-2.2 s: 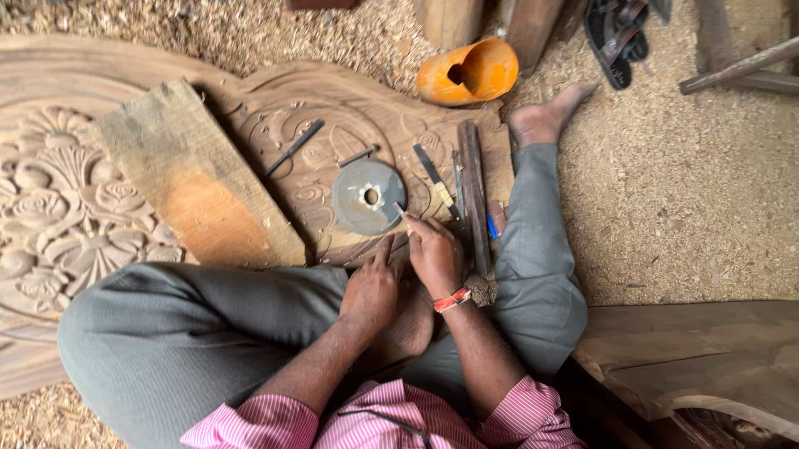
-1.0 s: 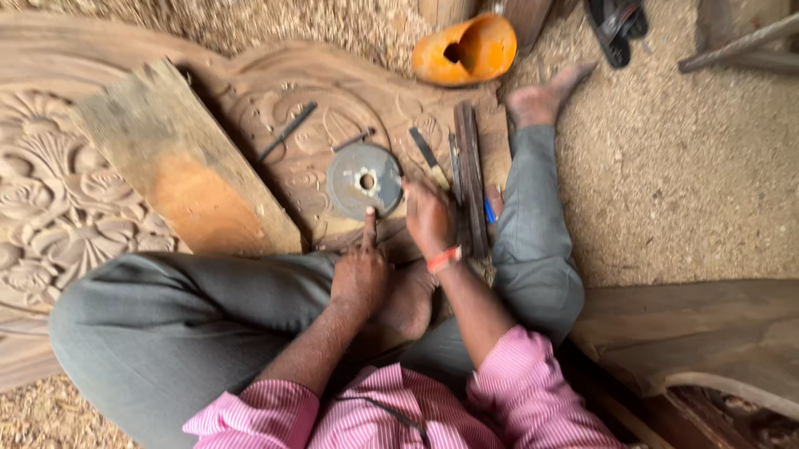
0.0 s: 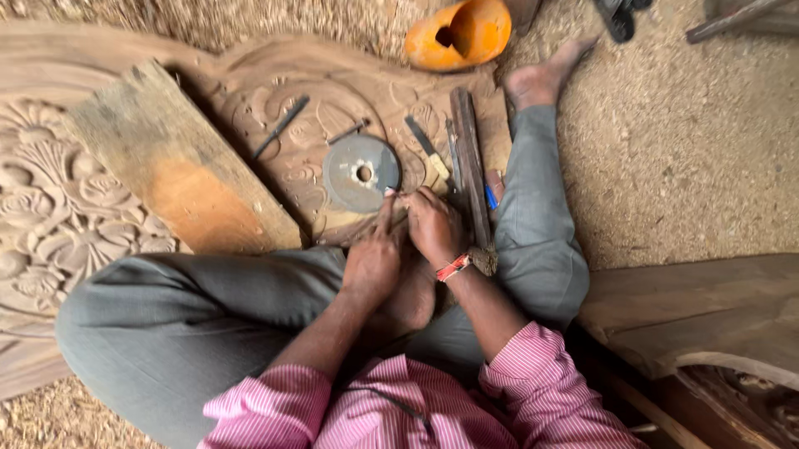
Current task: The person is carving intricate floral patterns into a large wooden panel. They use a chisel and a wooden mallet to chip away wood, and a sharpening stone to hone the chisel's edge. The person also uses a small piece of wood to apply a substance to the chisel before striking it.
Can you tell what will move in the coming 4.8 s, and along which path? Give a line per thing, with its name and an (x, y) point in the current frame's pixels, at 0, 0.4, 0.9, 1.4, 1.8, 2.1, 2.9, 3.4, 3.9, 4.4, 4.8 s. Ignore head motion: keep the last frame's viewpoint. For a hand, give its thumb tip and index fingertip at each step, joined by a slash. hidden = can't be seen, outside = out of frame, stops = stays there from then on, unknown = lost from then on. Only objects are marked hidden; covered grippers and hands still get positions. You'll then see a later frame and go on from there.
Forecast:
thin steel carving chisel: (402, 193) (401, 192) (403, 196) (404, 192) (408, 202) (406, 204) (401, 200) (407, 195) (426, 203) (417, 195) (417, 194)
left hand: (393, 248)/(397, 218) (400, 249)/(395, 215) (404, 247)/(401, 222) (402, 244)/(399, 210) (400, 249)/(397, 220) (412, 257)/(403, 223) (403, 255)/(393, 230) (397, 244)/(399, 218) (417, 210)/(413, 186) (407, 192)/(410, 182) (407, 188)/(410, 179)
right hand: (412, 204)/(403, 197) (410, 195)/(401, 192) (416, 199)/(408, 195) (417, 198)/(406, 192) (419, 202)/(408, 195) (417, 205)/(406, 199) (411, 203)/(401, 196) (409, 194)/(404, 190) (438, 212)/(427, 204) (426, 209)/(418, 199) (425, 208)/(417, 197)

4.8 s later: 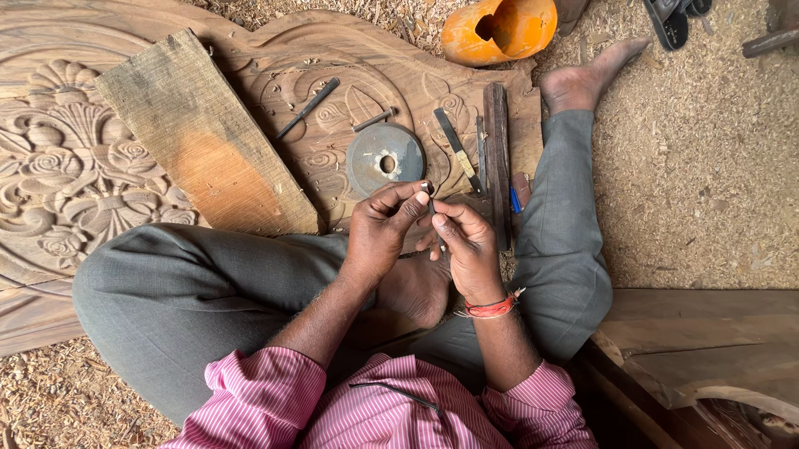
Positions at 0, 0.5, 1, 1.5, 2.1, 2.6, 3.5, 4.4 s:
thin steel carving chisel: (432, 205) (420, 182) (417, 170) (413, 194) (407, 196) (405, 186) (407, 185) (418, 181)
left hand: (423, 199)/(427, 187) (406, 231)/(414, 199) (410, 218)/(408, 198) (403, 232)/(401, 191) (397, 240)/(392, 221) (402, 222)/(395, 185) (407, 217)/(397, 196) (409, 253)/(400, 241)
right hand: (440, 220)/(432, 206) (428, 192)/(421, 181) (427, 174)/(420, 167) (422, 195)/(414, 190) (415, 204)/(410, 196) (414, 193)/(407, 185) (417, 194)/(410, 187) (424, 186)/(419, 176)

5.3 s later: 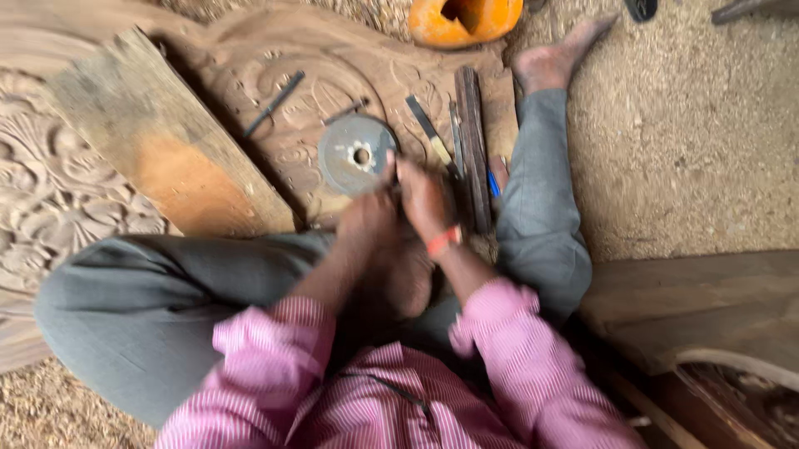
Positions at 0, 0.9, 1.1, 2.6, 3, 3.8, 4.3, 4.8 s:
thin steel carving chisel: (396, 161) (392, 167) (395, 183) (394, 186) (390, 184) (409, 226) (337, 228) (341, 220)
small reddish honing block: (499, 170) (499, 170) (499, 170) (499, 170) (499, 170) (499, 170) (502, 169) (531, 134)
left hand: (391, 214)/(396, 184) (391, 216)/(385, 173) (396, 218)/(389, 197) (393, 230)/(381, 183) (384, 227)/(378, 174) (390, 250)/(406, 262) (329, 199)/(339, 217) (330, 174)/(344, 203)
right hand: (405, 175)/(395, 163) (401, 179)/(392, 176) (402, 186)/(392, 174) (407, 193)/(397, 183) (399, 192)/(392, 184) (412, 230)/(401, 226) (504, 163)/(503, 143) (530, 129)/(542, 136)

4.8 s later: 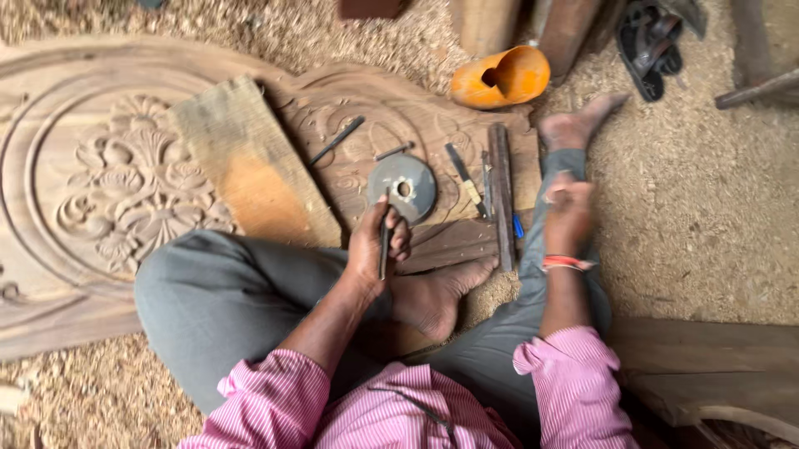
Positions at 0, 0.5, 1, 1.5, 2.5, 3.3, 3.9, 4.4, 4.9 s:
thin steel carving chisel: (383, 237) (386, 226) (392, 224) (392, 222) (383, 215) (392, 233) (403, 236) (399, 229) (390, 224)
small reddish honing block: (558, 188) (443, 252) (408, 260) (401, 251) (408, 310) (411, 296) (407, 268) (405, 274) (401, 266)
left hand: (381, 196)/(389, 223) (377, 187)/(390, 217) (384, 187)/(397, 218) (382, 186)/(395, 218) (371, 177)/(384, 208) (377, 182)/(389, 217) (405, 193)/(407, 228) (388, 189)/(395, 224) (378, 184)/(389, 216)
right hand: (556, 185)/(566, 193) (450, 248)/(448, 232) (422, 252)/(409, 246) (405, 240)/(408, 238) (411, 302)/(416, 299) (414, 287)/(419, 286) (414, 256)/(417, 255) (411, 264)/(415, 268) (402, 252)/(409, 261)

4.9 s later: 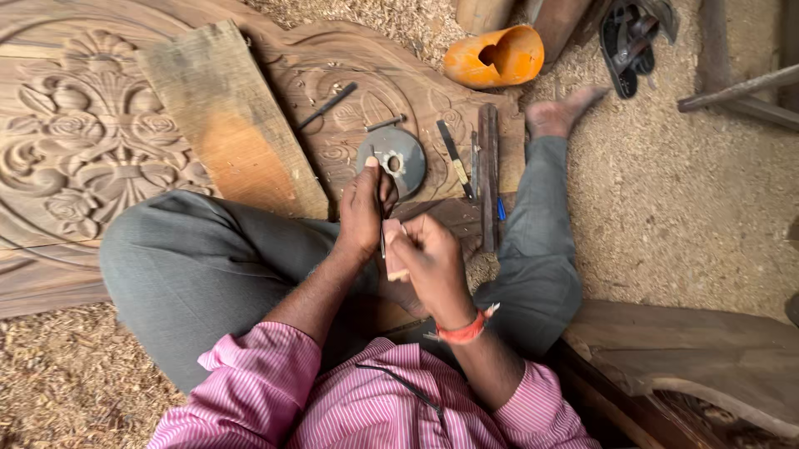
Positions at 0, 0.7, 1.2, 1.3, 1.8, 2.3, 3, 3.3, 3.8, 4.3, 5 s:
thin steel carving chisel: (380, 205) (388, 206) (378, 214) (379, 204) (371, 204) (390, 206) (397, 208) (403, 205) (401, 209) (394, 206) (395, 203)
small reddish honing block: (396, 249) (400, 235) (394, 269) (395, 248) (420, 255) (401, 249) (423, 256) (413, 252) (413, 244) (459, 259) (412, 263)
left hand: (371, 161)/(379, 196) (382, 165)/(387, 201) (368, 164)/(373, 200) (371, 167)/(374, 200) (374, 159)/(376, 194) (385, 162)/(393, 201) (395, 159)/(399, 200) (399, 160)/(403, 199) (396, 165)/(400, 203) (403, 162)/(400, 202) (389, 158)/(398, 199)
right hand: (392, 235)/(398, 244) (399, 222)/(401, 229) (389, 255)/(393, 259) (395, 235)/(396, 245) (426, 242)/(421, 241) (401, 232)/(405, 241) (423, 241)/(426, 247) (410, 234)/(418, 243) (411, 230)/(414, 237) (463, 246)/(458, 246) (410, 244)/(411, 251)

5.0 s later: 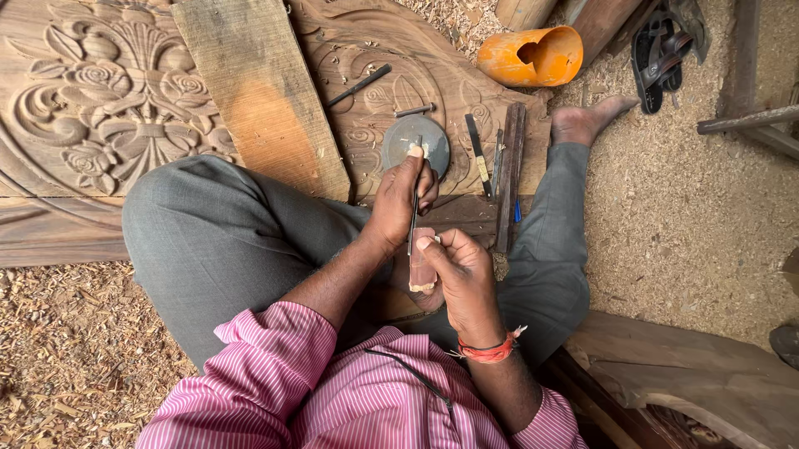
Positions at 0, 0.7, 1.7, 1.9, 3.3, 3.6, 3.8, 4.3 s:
thin steel carving chisel: (415, 197) (403, 194) (411, 196) (407, 192) (278, 63) (296, 64) (307, 68) (312, 68)
small reddish honing block: (423, 259) (418, 264) (427, 249) (425, 255) (435, 216) stops
long dark wooden mallet stick: (511, 178) (511, 178) (511, 178) (511, 178) (531, 179) (479, 149) (450, 95) (417, 69)
left hand: (415, 151)/(418, 193) (399, 143)/(406, 185) (401, 149)/(409, 189) (399, 144)/(408, 185) (297, 80)/(294, 46) (300, 87)/(307, 54) (301, 86)/(302, 63) (298, 90)/(305, 78)
right hand: (426, 240)/(426, 248) (416, 247)/(420, 259) (425, 234)/(421, 238) (422, 236)/(419, 250) (515, 194)/(515, 199) (457, 194)/(470, 178) (428, 150)/(443, 135) (390, 103)/(412, 47)

